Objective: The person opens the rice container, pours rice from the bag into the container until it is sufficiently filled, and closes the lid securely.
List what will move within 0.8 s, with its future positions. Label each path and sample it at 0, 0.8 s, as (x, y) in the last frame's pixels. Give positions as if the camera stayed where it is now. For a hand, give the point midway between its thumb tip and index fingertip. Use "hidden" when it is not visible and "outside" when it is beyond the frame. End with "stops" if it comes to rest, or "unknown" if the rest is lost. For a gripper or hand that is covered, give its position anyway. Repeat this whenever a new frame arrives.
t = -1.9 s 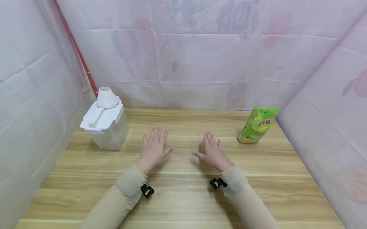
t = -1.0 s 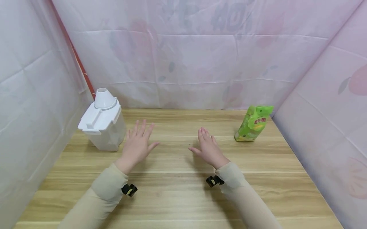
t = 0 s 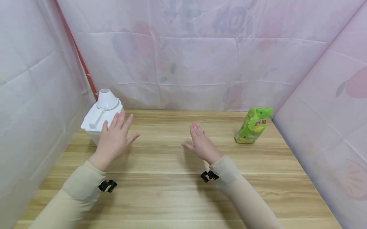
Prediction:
left hand: (139, 125) (116, 119)
right hand: (192, 135) (175, 134)

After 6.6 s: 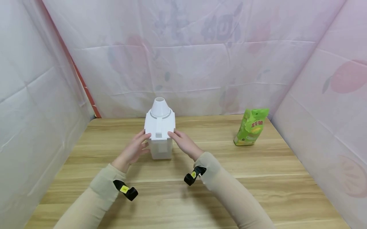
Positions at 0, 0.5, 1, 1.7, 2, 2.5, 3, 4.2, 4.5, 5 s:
white plastic rice container: (161, 130) (168, 130) (175, 130) (181, 132) (183, 133) (184, 135) (184, 136) (184, 145) (185, 146) (186, 148)
left hand: (153, 132) (161, 133) (170, 133) (176, 134) (179, 135) (179, 137) (179, 138) (178, 148) (178, 150) (179, 152)
right hand: (175, 130) (183, 131) (190, 132) (197, 134) (200, 135) (201, 137) (200, 139) (201, 148) (201, 150) (203, 153)

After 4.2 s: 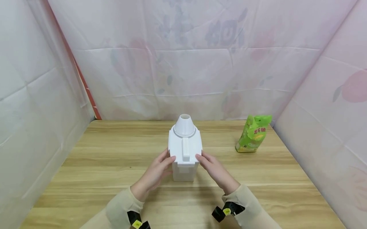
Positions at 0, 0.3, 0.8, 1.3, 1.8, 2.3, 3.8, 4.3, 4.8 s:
white plastic rice container: (185, 149) (186, 151) (187, 153) (187, 154) (187, 154) (187, 153) (189, 161) stops
left hand: (178, 153) (179, 155) (180, 157) (180, 158) (177, 154) (175, 144) (180, 151) stops
right hand: (202, 153) (203, 156) (205, 158) (205, 159) (206, 159) (210, 146) (206, 151) stops

